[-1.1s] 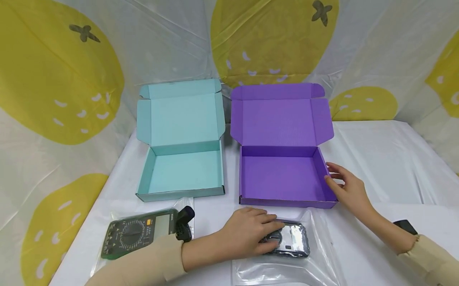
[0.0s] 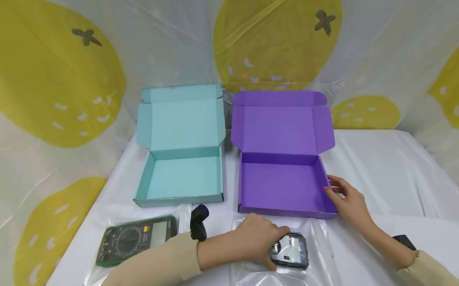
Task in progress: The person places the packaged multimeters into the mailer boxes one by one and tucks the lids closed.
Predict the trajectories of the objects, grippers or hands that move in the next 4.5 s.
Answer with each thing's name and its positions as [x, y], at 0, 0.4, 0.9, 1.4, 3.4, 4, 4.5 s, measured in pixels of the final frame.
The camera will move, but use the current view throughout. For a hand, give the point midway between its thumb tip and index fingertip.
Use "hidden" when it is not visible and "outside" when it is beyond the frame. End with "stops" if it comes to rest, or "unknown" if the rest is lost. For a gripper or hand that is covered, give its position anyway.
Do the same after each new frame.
small black multimeter in clear bag: [283, 250] [283, 250] [283, 250] [282, 249] [289, 249] [282, 190] hidden
left hand: [286, 253] [285, 254] [286, 253] [283, 254] [290, 251] [281, 192] unknown

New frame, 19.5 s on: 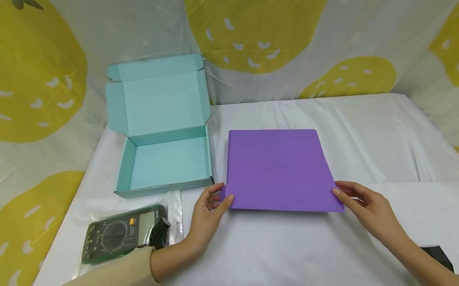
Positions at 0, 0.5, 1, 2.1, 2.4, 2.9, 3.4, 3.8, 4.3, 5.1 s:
left hand: [234, 192] [234, 194] [235, 196] [236, 195] [235, 195] [236, 195] [236, 194] [236, 193] [249, 180] [236, 164]
right hand: [341, 189] [343, 191] [344, 191] [341, 202] [339, 200] [338, 195] [338, 197] [338, 196] [337, 171] [332, 167]

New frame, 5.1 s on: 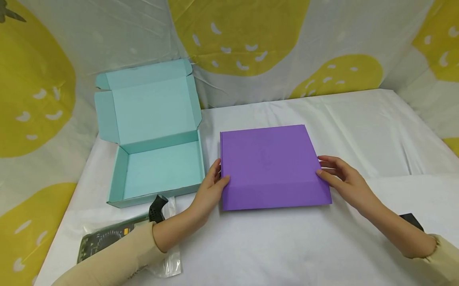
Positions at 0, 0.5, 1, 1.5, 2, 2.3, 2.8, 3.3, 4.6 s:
left hand: [229, 167] [229, 168] [229, 169] [230, 169] [229, 176] [230, 190] [226, 195] [227, 197] [227, 199]
right hand: [323, 166] [323, 166] [322, 167] [322, 168] [324, 174] [329, 183] [334, 191] [333, 198] [332, 198]

